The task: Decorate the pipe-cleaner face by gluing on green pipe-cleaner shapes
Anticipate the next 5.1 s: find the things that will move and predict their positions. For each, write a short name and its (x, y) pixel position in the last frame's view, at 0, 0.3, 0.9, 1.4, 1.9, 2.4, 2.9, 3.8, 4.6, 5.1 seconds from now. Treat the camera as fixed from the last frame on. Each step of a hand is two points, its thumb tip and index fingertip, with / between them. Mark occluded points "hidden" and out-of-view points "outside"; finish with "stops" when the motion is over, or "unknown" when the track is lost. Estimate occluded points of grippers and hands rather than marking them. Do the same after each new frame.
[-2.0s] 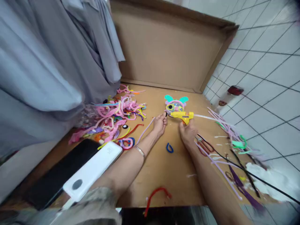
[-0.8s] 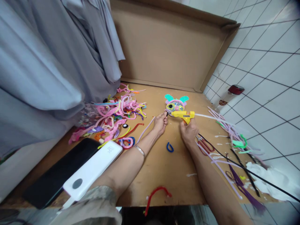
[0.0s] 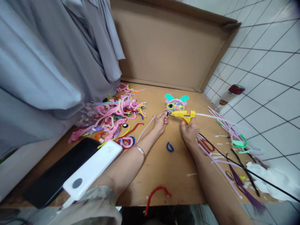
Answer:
yellow hot glue gun: (185, 115) (185, 115) (185, 115) (186, 115) (186, 115) (203, 115) (199, 119) (200, 122) stops
small black pipe-cleaner coil: (167, 114) (167, 114) (168, 114) (167, 114) (168, 114) (168, 115) (172, 117) (176, 120) stops
left hand: (168, 110)/(165, 116) (169, 110)/(165, 115) (169, 111)/(166, 116) (169, 110)/(166, 116) (169, 111)/(165, 116) (170, 111)/(167, 117) (174, 114)/(170, 120) (178, 117)/(172, 124) stops
right hand: (184, 121)/(188, 118) (184, 121)/(188, 118) (185, 121)/(188, 119) (185, 121)/(188, 118) (185, 121)/(188, 118) (198, 121)/(205, 120) (196, 122)/(203, 124) (178, 122)/(176, 123) (179, 122)/(177, 125) (177, 122)/(174, 125)

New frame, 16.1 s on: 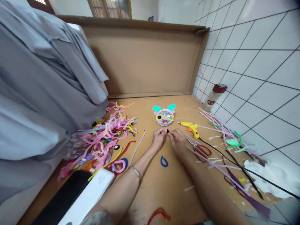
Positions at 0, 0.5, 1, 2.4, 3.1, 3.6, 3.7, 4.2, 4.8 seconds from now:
right hand: (169, 133)/(167, 133) (169, 134)/(166, 133) (169, 134)/(166, 134) (170, 132)/(168, 130) (173, 130)/(171, 130) (173, 130)/(172, 131) (173, 130)/(173, 131) (174, 129)/(172, 133) (172, 131)/(173, 133)

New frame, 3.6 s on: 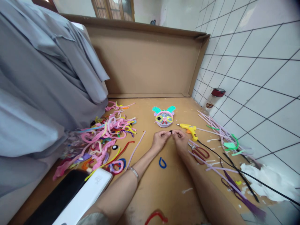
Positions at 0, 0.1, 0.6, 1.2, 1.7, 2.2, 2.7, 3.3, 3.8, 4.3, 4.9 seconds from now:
yellow hot glue gun: (190, 129) (190, 129) (190, 129) (190, 129) (190, 129) (190, 129) (190, 129) (190, 129) (190, 129) (189, 128) (192, 122)
small black pipe-cleaner coil: (171, 132) (171, 132) (170, 131) (171, 133) (169, 131) (171, 131) (170, 131) (167, 130) (169, 131) (167, 130) (165, 129)
left hand: (172, 132)/(170, 136) (172, 133)/(170, 136) (170, 132)/(169, 136) (171, 134)/(169, 137) (169, 134)/(170, 135) (169, 134)/(170, 134) (170, 134)/(170, 132) (169, 130)/(167, 131) (170, 131)/(170, 135) (169, 130)/(168, 130) (165, 127)/(166, 129)
right hand: (173, 132)/(171, 132) (173, 131)/(172, 133) (174, 130)/(171, 134) (171, 132)/(172, 134) (171, 131)/(169, 132) (170, 133)/(170, 130) (171, 132)/(170, 131) (184, 129)/(185, 127) (171, 134)/(169, 135) (186, 129)/(194, 131) (190, 126)/(197, 126)

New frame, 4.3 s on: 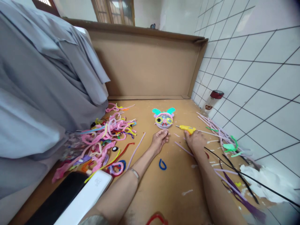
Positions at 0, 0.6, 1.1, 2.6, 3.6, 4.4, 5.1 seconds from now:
yellow hot glue gun: (189, 129) (192, 123) (180, 126) (179, 127) (179, 127) (179, 127) (189, 126)
left hand: (169, 132)/(168, 131) (165, 129)/(166, 130) (162, 127)/(163, 129) stops
right hand: (186, 131)/(194, 132) (190, 127)/(196, 127) (181, 131)/(185, 131) (182, 132)/(184, 132) (182, 132)/(184, 132) (182, 132)/(184, 132) (188, 131)/(192, 130)

